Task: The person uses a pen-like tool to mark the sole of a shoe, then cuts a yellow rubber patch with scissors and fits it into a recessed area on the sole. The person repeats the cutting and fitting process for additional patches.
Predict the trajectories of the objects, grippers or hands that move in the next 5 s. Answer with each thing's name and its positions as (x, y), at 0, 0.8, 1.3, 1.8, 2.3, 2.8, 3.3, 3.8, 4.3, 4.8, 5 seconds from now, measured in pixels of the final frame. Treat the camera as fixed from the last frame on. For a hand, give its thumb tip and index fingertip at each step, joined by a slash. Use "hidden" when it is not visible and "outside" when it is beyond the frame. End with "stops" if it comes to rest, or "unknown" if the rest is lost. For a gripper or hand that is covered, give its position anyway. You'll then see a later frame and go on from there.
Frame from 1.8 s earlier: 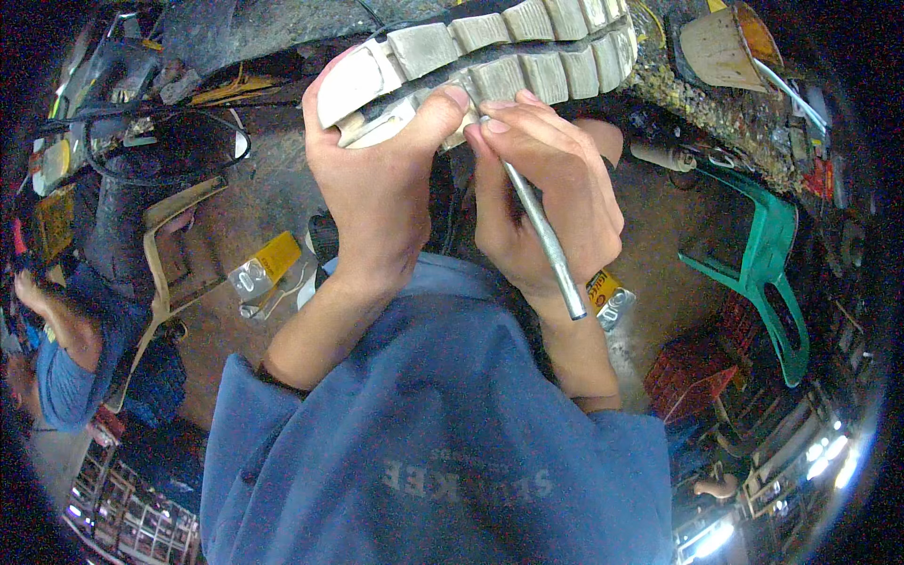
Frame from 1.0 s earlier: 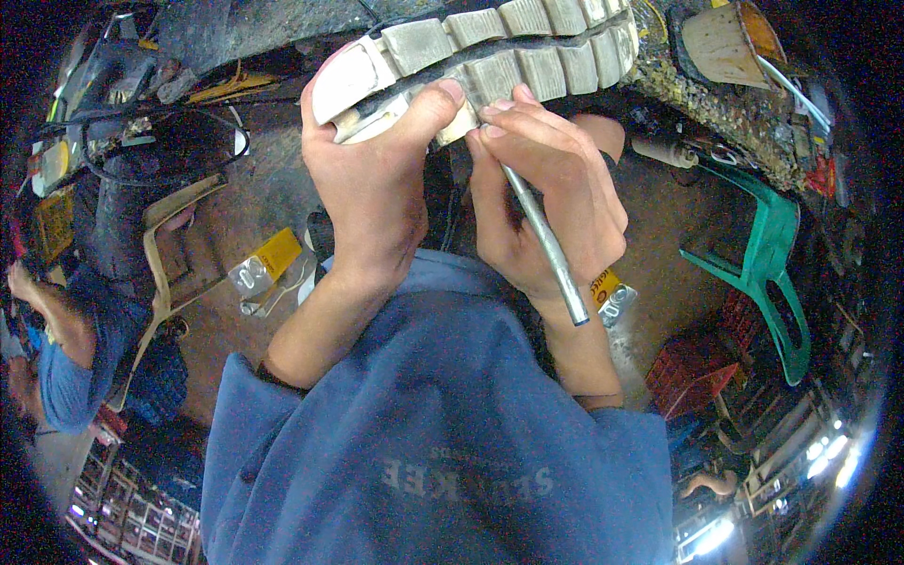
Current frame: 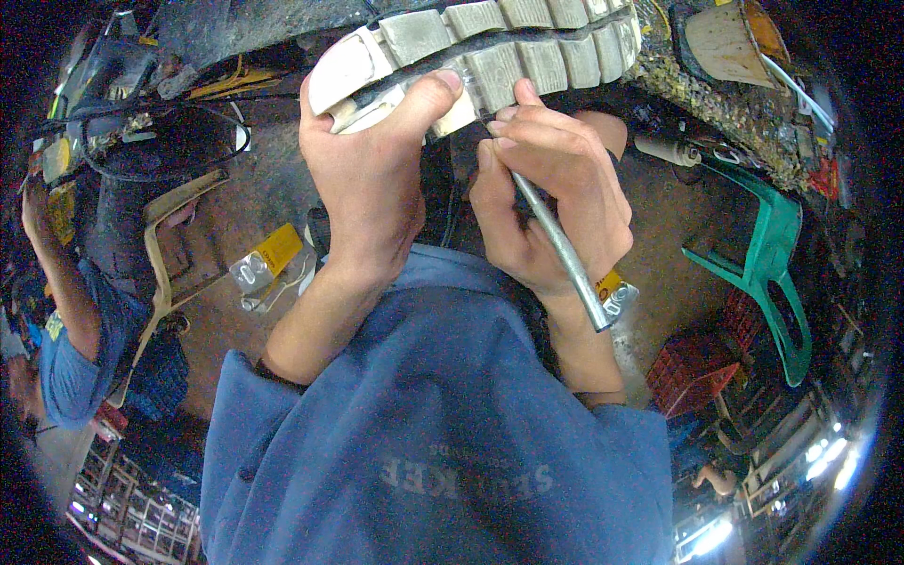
white-soled sneaker: (473, 51) (467, 33) stops
pen-like metal craft knife: (555, 240) (537, 96) (548, 77) (556, 72) (564, 81) (571, 78) (518, 153) (535, 167) (545, 175) stops
small clear tape piece: hidden hidden hidden hidden hidden hidden hidden (464, 110) (478, 104) stops
left hand: (449, 80)/(413, 47) (459, 86)/(361, 30) (456, 83)/(356, 33) (461, 91)/(357, 25) (459, 90)/(354, 26) (394, 63)/(345, 18) (416, 69)/(353, 23) (413, 74)/(356, 29) (408, 71)/(354, 29) (445, 74)/(367, 26) (452, 83)/(366, 27)
right hand: (491, 147)/(502, 146) (506, 78)/(484, 48) (496, 66)/(495, 50) (499, 62)/(500, 50) (501, 73)/(497, 54) (502, 79)/(509, 59) (521, 133)/(474, 100) (514, 136)/(480, 110) (520, 145)/(490, 117) (518, 151)/(495, 125) (506, 144)/(502, 127)

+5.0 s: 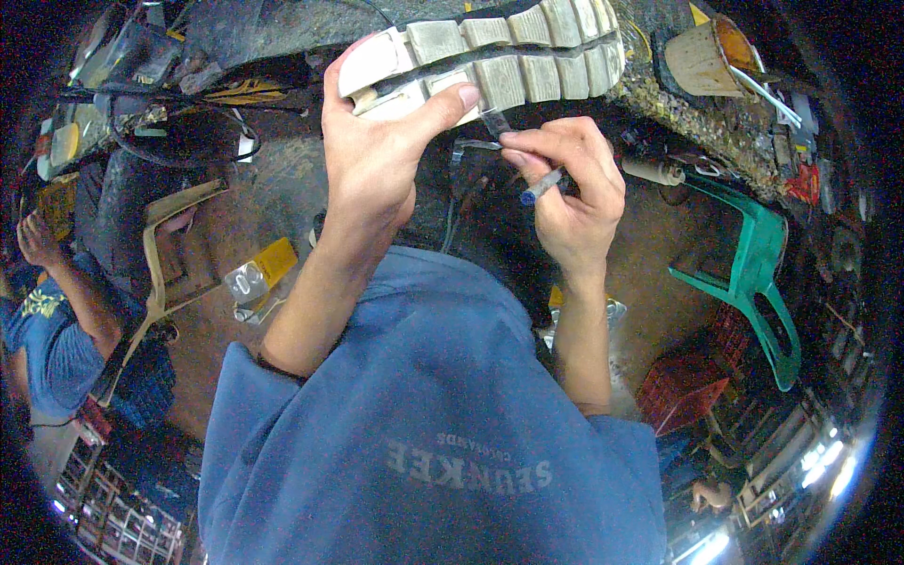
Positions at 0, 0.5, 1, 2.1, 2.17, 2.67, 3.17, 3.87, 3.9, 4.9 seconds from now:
white-soled sneaker: (480, 56) (479, 56) (480, 55) (481, 54) (486, 54) (513, 70) (494, 56) (494, 55) (493, 55) (540, 187)
pen-like metal craft knife: (544, 185) (551, 185) (561, 220) (515, 200) (545, 189) (783, 185) (748, 150) (773, 179) (775, 181) (602, 166)
small clear tape piece: (496, 123) (496, 125) (475, 169) (475, 131) (495, 127) hidden hidden hidden hidden hidden
left hand: (471, 99)/(398, 46) (474, 105)/(418, 48) (476, 101)/(432, 46) (444, 91)/(411, 49) (435, 85)/(410, 47) (428, 103)/(423, 75) (377, 95)/(379, 71) (376, 97)/(375, 75) (376, 99)/(374, 76) (576, 115)/(542, 70)
right hand: (514, 155)/(512, 139) (519, 149)/(522, 138) (497, 171)/(511, 155) (463, 147)/(498, 138) (492, 144)/(526, 129) (763, 158)/(768, 158) (747, 150)/(753, 153) (768, 177)/(772, 181) (770, 179)/(774, 184) (572, 177)/(558, 148)

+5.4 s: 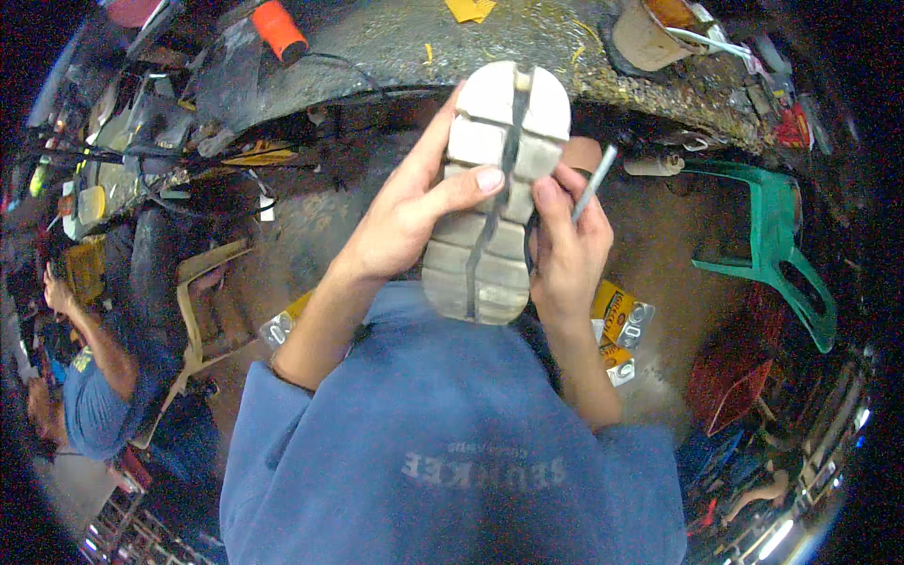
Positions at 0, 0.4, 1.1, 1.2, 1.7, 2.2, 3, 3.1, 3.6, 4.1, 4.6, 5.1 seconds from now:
white-soled sneaker: (497, 191) (499, 207) (510, 210) (510, 213) (511, 218) (508, 219) (511, 222) (511, 222) (515, 224) (518, 226) (528, 222) (532, 208)
pen-like metal craft knife: (592, 185) (591, 211) (626, 243) (596, 234) (588, 257) (577, 259) (576, 269) (579, 269) (590, 274) (598, 278) (596, 233) (723, 196)
left hand: (492, 170)/(478, 98) (469, 166)/(473, 114) (489, 179)/(493, 114) (491, 180)/(496, 117) (496, 186)/(503, 118) (496, 189)/(502, 117) (496, 199)/(500, 127) (497, 199)/(500, 127) (497, 198)/(504, 130) (508, 193)/(509, 118) (523, 196)/(524, 117) (509, 192)/(506, 118)
right hand: (537, 184)/(541, 164) (536, 216)/(540, 179) (602, 280)/(628, 224) (571, 258)/(608, 224) (555, 223)/(552, 213) (561, 217)/(547, 214) (556, 250)/(548, 220) (566, 223)/(549, 225) (570, 237)/(561, 225) (532, 208)/(511, 163) (547, 167)/(540, 145) (669, 113)/(665, 119)

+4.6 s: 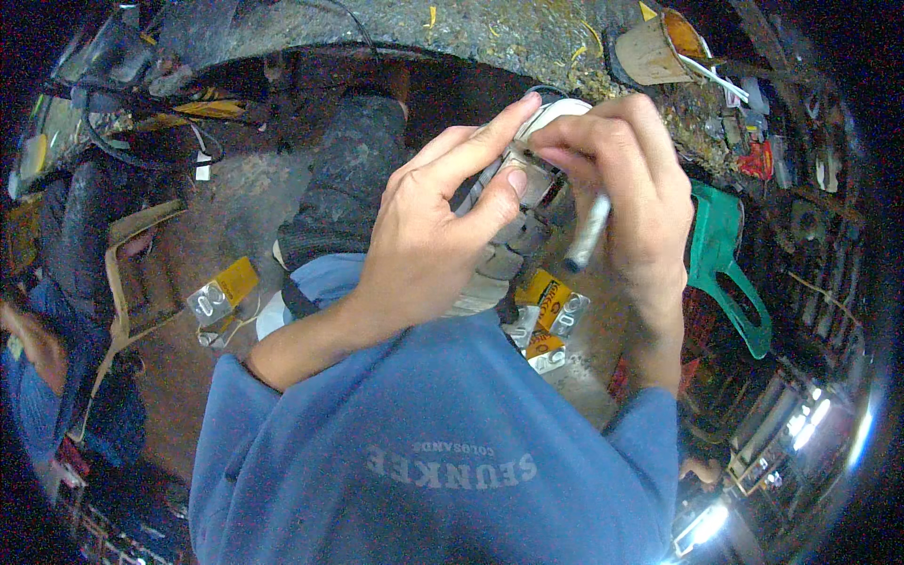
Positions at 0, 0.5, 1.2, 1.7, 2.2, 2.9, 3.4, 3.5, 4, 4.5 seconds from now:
white-soled sneaker: (516, 209) (522, 196) (457, 180) (482, 191) (481, 194) (490, 182) (484, 181) (486, 182) stops
pen-like metal craft knife: (589, 230) (711, 216) (687, 153) hidden hidden (562, 252) (526, 268) stops
left hand: (514, 183)/(530, 105) (502, 176)/(510, 102) (429, 127)/(441, 80) (471, 160)/(467, 83) (485, 188)/(459, 78) (497, 212)/(472, 67) (491, 226)/(471, 64) (494, 228)/(474, 66) stops
right hand: (546, 159)/(551, 137) (681, 137)/(670, 139) (685, 157)/(694, 134) (672, 169)/(696, 136) (692, 163)/(704, 155) (524, 242)/(563, 220) (490, 235)/(515, 222) (493, 231)/(519, 218) (499, 233)/(524, 224) (494, 241)/(520, 230)

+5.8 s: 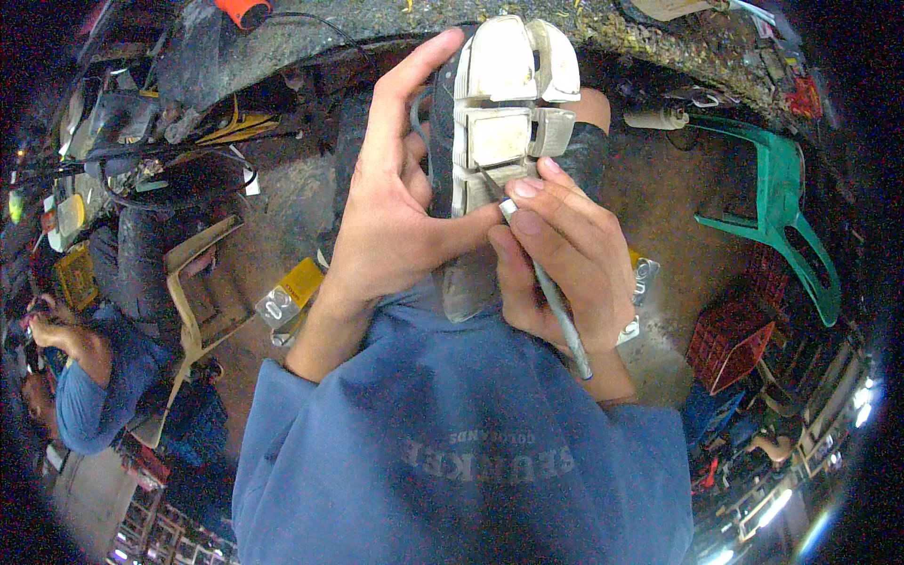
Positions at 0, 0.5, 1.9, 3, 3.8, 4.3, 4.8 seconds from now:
white-soled sneaker: (497, 162) (490, 165) (494, 166) (499, 173) (504, 178) (514, 196) (499, 208)
pen-like metal craft knife: (540, 268) (538, 284) (611, 235) (622, 212) (649, 176) (706, 159) (662, 150)
left hand: (512, 200)/(448, 32) (525, 219)/(422, 44) (540, 209)/(425, 39) (536, 210)/(439, 47) (531, 213)/(447, 48) (509, 173)/(486, 57) (539, 218)/(486, 69)
right hand: (504, 229)/(517, 215) (498, 226)/(525, 213) (557, 180)/(583, 178) (558, 171)/(590, 157) (580, 173)/(636, 136) (686, 162)/(682, 126) (612, 142)/(631, 116)

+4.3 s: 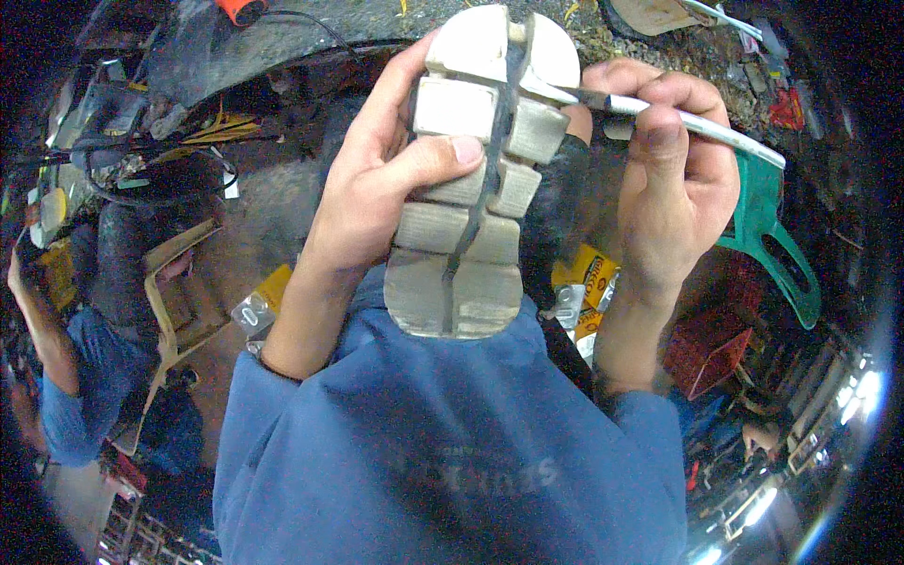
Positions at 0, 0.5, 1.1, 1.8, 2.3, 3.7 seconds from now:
white-soled sneaker: (483, 172) (466, 181) (462, 184) (464, 184) (466, 183) (452, 188)
pen-like metal craft knife: (675, 119) (628, 109) (627, 108) (614, 98) (622, 95) (622, 125)
left hand: (476, 145)/(455, 41) (506, 184)/(454, 51) (509, 179)/(452, 50) (507, 178)/(450, 46) (508, 172)/(452, 49) (506, 147)/(441, 54)
right hand: (654, 121)/(649, 91) (577, 107)/(595, 80) (576, 108)/(593, 82) (564, 99)/(581, 75) (580, 97)/(593, 79) (569, 132)/(587, 106)

